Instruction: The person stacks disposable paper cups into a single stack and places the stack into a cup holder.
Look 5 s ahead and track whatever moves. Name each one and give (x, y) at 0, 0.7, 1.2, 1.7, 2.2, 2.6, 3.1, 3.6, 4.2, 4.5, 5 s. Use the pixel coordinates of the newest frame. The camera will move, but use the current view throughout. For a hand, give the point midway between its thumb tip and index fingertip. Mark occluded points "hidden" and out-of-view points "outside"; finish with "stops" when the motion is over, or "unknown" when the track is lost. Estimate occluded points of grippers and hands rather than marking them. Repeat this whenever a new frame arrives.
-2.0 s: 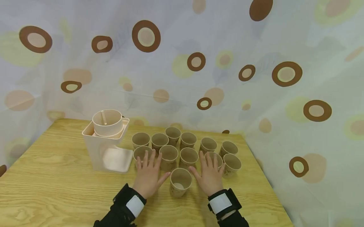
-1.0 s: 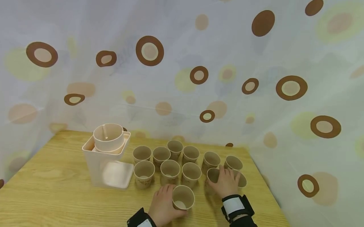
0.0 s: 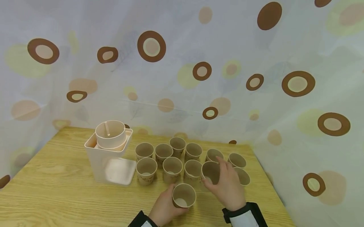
brown paper cup: (210, 174) (193, 183) (189, 186) (187, 188) (185, 189) (184, 191) (183, 192) stops
right hand: (213, 165) (195, 172) (192, 177) (190, 178) (188, 179) (187, 182) (186, 184) (186, 185) (186, 186) (186, 188) (186, 190)

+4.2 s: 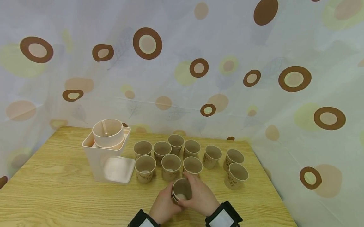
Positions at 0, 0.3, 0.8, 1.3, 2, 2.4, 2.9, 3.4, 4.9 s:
brown paper cup: (193, 167) (193, 167) (193, 167) (193, 167) (192, 168) (196, 170) (200, 172) (203, 170) (186, 176)
right hand: (185, 183) (185, 185) (185, 187) (195, 166) (197, 163) (201, 165) (203, 168) (207, 164) (191, 170)

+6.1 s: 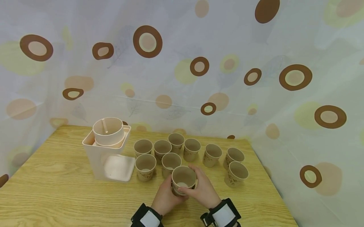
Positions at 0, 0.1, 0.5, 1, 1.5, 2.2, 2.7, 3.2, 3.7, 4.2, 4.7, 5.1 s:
brown paper cup: (237, 173) (237, 173) (237, 173) (237, 173) (237, 173) (237, 173) (236, 172) (236, 173) (236, 173) (230, 174) (226, 170) (225, 167)
right hand: (187, 173) (187, 173) (187, 174) (187, 175) (187, 178) (205, 167) (240, 168) (242, 168) (240, 169) (234, 171) (229, 167) (228, 163)

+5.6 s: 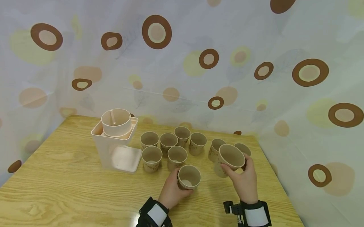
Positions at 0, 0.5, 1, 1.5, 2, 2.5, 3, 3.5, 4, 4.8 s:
brown paper cup: (230, 160) (220, 159) (209, 161) (204, 163) (201, 165) (197, 166) (196, 169) (195, 170) (194, 171) (193, 173)
right hand: (233, 156) (223, 156) (212, 157) (207, 159) (205, 159) (202, 161) (199, 164) (199, 166) (198, 168) (197, 169)

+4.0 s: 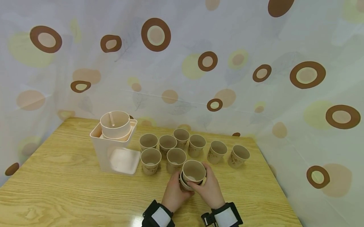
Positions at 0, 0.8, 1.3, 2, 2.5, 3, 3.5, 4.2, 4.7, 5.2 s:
brown paper cup: (239, 156) (239, 156) (239, 156) (239, 156) (240, 155) (240, 155) (239, 155) (244, 163) (237, 166) (230, 166)
right hand: (197, 169) (196, 170) (196, 173) (232, 155) (248, 152) (244, 152) (244, 153) (250, 158) (243, 163) (235, 162)

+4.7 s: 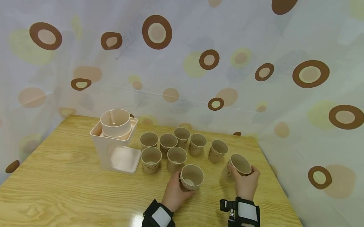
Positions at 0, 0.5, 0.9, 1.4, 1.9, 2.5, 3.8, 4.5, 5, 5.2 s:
brown paper cup: (238, 166) (231, 166) (229, 166) (220, 164) (206, 165) (199, 167) (194, 170) (193, 172) stops
right hand: (244, 163) (236, 162) (236, 161) (226, 160) (211, 160) (204, 162) (199, 166) (198, 168) (197, 171) (197, 172)

